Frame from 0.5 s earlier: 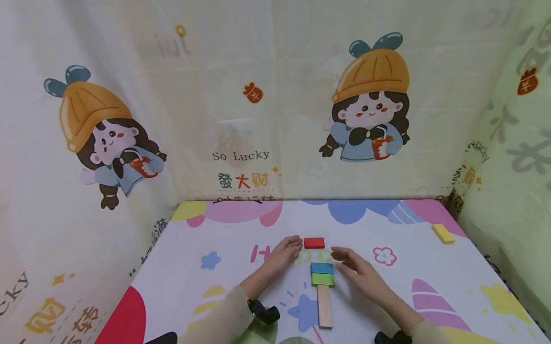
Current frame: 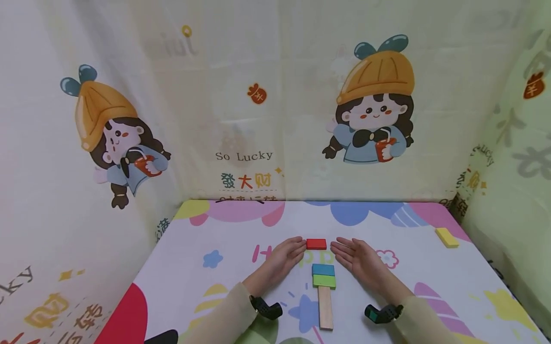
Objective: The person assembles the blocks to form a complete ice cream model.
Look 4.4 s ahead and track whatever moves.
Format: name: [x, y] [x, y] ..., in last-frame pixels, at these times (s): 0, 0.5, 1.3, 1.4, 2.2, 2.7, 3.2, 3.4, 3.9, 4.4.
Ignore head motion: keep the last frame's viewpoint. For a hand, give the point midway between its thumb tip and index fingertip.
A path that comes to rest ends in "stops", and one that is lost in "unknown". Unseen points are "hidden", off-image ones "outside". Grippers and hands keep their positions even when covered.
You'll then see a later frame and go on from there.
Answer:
red wooden block: [316, 244] [320, 246] [323, 255] [324, 256] stops
yellow wooden block: [447, 237] [447, 237] [447, 237] [447, 237] [447, 237] [447, 237] [447, 237] [448, 238] [448, 238] [434, 235]
left hand: [299, 242] [303, 244] [306, 254] [307, 255] [328, 289] [332, 313] [331, 316] stops
right hand: [347, 239] [346, 243] [351, 253] [351, 254] [355, 258] [406, 248] [459, 246] [460, 245] [457, 246] [446, 243]

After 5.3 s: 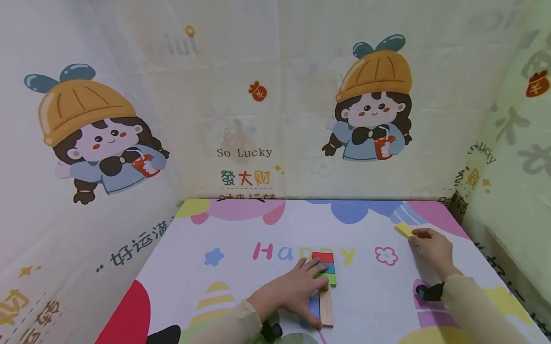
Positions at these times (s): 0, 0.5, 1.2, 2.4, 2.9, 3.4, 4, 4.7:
yellow wooden block: [405, 230] [391, 232] [368, 233] [335, 233] [323, 236] stops
right hand: [419, 238] [403, 238] [378, 239] [343, 237] [332, 239] [340, 231] [343, 232] [340, 236]

